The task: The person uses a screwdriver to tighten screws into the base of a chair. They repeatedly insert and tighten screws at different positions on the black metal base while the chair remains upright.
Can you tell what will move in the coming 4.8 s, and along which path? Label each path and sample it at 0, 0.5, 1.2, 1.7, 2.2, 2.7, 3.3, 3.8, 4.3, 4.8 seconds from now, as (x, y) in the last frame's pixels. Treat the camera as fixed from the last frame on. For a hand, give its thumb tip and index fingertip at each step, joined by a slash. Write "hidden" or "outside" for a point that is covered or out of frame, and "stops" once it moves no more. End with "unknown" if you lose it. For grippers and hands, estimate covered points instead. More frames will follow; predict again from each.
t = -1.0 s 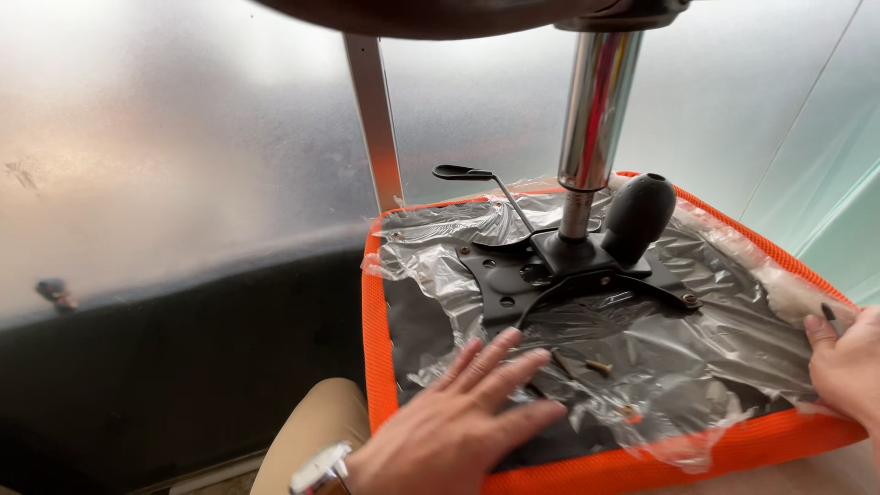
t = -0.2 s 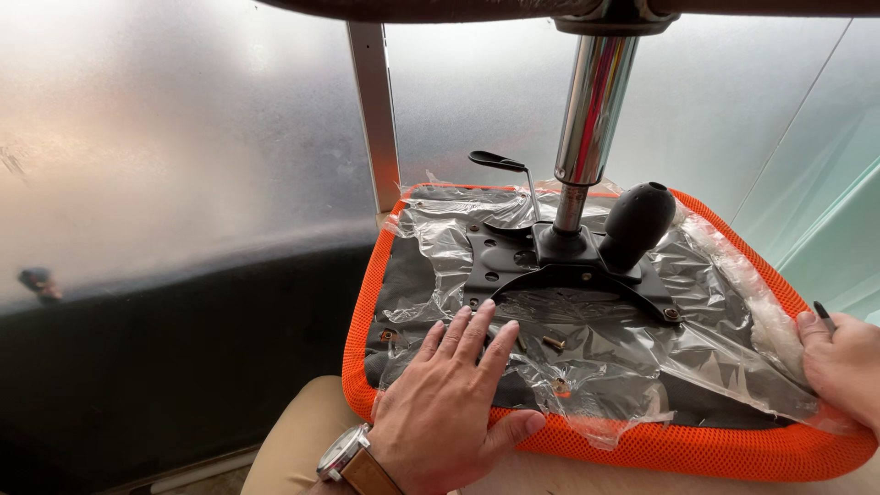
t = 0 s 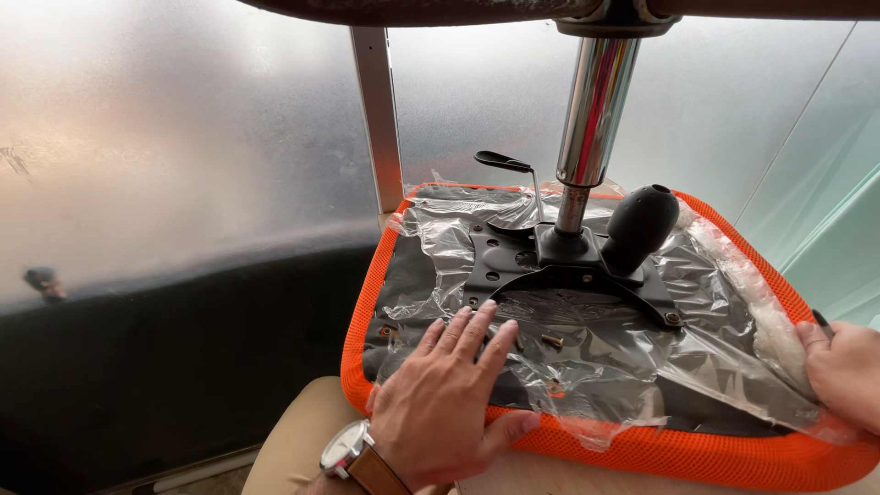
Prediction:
red and black screwdriver: (822, 323) (823, 331) (746, 331) (498, 278) (373, 255) (381, 259) (378, 261) (417, 190) (441, 193) (443, 189)
brass-colored screw: (551, 341) (551, 341) (551, 341) (551, 341) hidden hidden hidden hidden (457, 270) (459, 268)
left hand: (534, 420)/(502, 322) (514, 420)/(489, 315) (621, 417)/(604, 316) (456, 273)/(472, 257) (350, 238)/(364, 239) (362, 241)/(371, 236) (359, 241)/(367, 236) (420, 177)/(417, 157) (455, 181)/(452, 172) (457, 189)/(402, 113)
right hand: (798, 324)/(801, 348) (799, 336)/(789, 351) (870, 256)/(804, 235) (556, 272)/(540, 301) (495, 322)/(506, 310) (497, 311)/(500, 290) (463, 279)/(460, 267) stops

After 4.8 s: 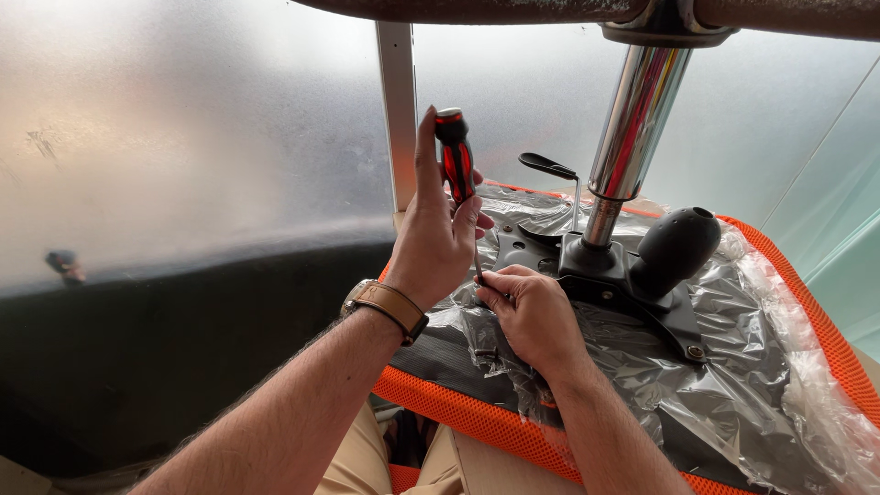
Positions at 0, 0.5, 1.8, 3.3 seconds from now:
red and black screwdriver: (465, 197) (464, 200) (466, 199) (496, 192)
left hand: (479, 197)/(424, 114) (479, 200)/(423, 113) (480, 207)/(436, 116) (504, 179)/(494, 99)

